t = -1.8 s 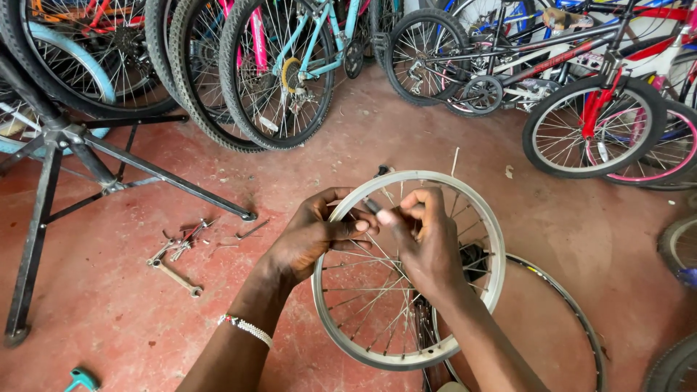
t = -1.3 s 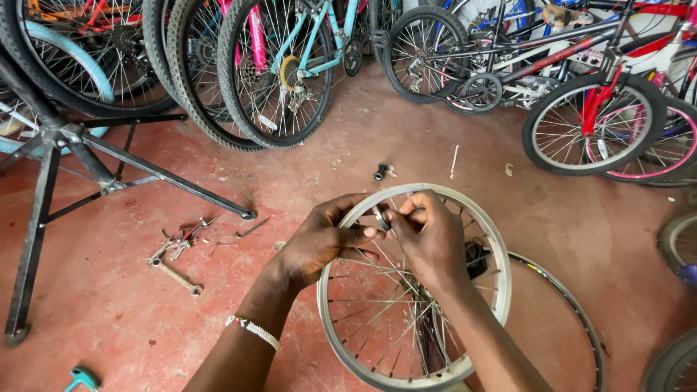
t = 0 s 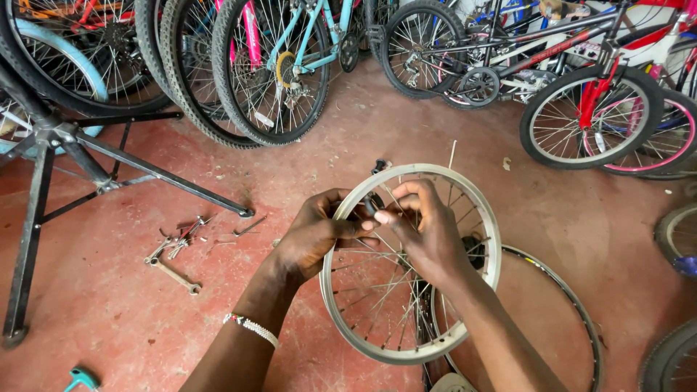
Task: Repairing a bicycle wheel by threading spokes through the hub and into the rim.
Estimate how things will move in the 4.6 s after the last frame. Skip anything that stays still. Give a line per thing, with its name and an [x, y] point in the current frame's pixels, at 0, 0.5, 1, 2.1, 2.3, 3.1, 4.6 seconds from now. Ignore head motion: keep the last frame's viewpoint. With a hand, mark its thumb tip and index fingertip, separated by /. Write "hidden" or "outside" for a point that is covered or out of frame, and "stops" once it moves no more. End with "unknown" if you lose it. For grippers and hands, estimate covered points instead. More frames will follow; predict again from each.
round black and silver spoke wrench: [372, 205] [377, 211] [377, 209] [376, 207] [379, 203] [379, 212] [396, 197]
left hand: [374, 222]/[368, 204] [376, 230]/[375, 185] [377, 231]/[372, 211] [372, 227]/[368, 205] [375, 227]/[372, 202] [372, 240]/[374, 195] [379, 235]/[376, 181]
right hand: [384, 215]/[400, 192] [386, 209]/[395, 199] [385, 209]/[394, 195] [385, 214]/[390, 192] [382, 213]/[392, 185] [377, 214]/[391, 209] [399, 206]/[401, 188]

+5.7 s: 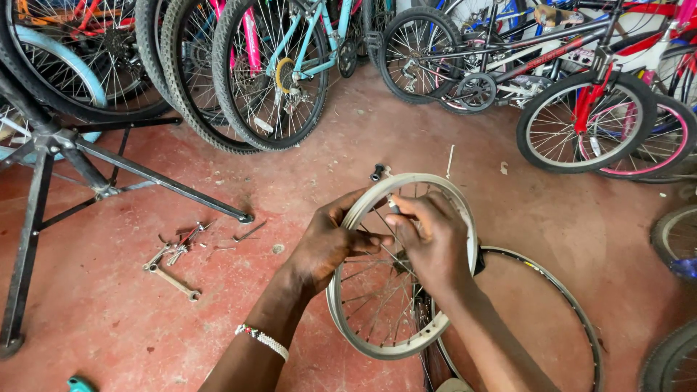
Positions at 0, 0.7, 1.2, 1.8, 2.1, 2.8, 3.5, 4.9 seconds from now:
small silver spoked bicycle wheel: [402, 266] [401, 260] [399, 256] [392, 254] [400, 259] [399, 261] [392, 258] [385, 269]
round black and silver spoke wrench: [393, 205] [394, 200] [387, 200] [378, 197] [383, 197] [385, 203] [383, 200] [368, 204]
left hand: [379, 243]/[376, 188] [377, 242]/[377, 189] [371, 234]/[367, 187] [362, 232]/[359, 184] [363, 232]/[361, 183] [371, 235]/[365, 188] [369, 231]/[365, 188] [343, 230]/[364, 205]
right hand: [390, 216]/[394, 200] [402, 198]/[417, 186] [395, 203]/[399, 189] [386, 213]/[394, 188] [399, 204]/[400, 195] [401, 205]/[397, 195] [379, 219]/[395, 191] [363, 215]/[373, 209]

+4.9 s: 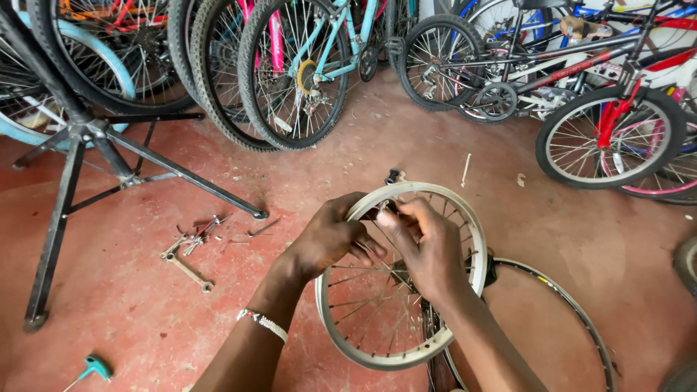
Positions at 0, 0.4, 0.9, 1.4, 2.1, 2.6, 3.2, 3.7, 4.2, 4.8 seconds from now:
left hand: [361, 233]/[382, 210] [363, 234]/[380, 200] [364, 233]/[374, 206] [371, 233]/[380, 199] [370, 237]/[383, 201] [370, 237]/[381, 201] [378, 236]/[387, 198] stops
right hand: [382, 220]/[392, 214] [396, 217]/[410, 198] [388, 224]/[391, 207] [399, 213]/[394, 211] [405, 215]/[413, 195] [393, 219]/[407, 201] [393, 227]/[408, 207] [407, 214]/[411, 204] [391, 220]/[410, 204] [409, 208]/[416, 204]

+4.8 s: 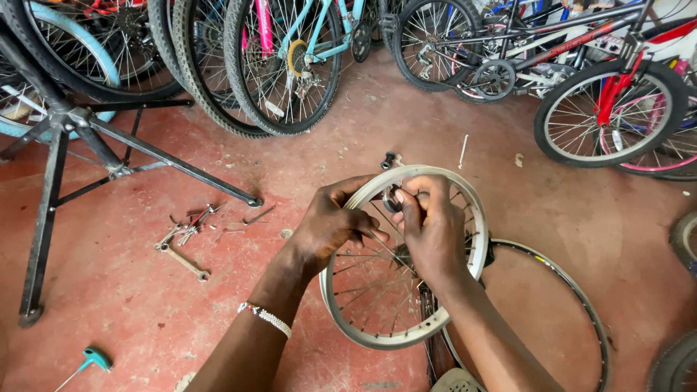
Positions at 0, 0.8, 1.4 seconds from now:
right hand: [402, 192]/[409, 187] [396, 203]/[395, 197] [390, 202]/[397, 193]

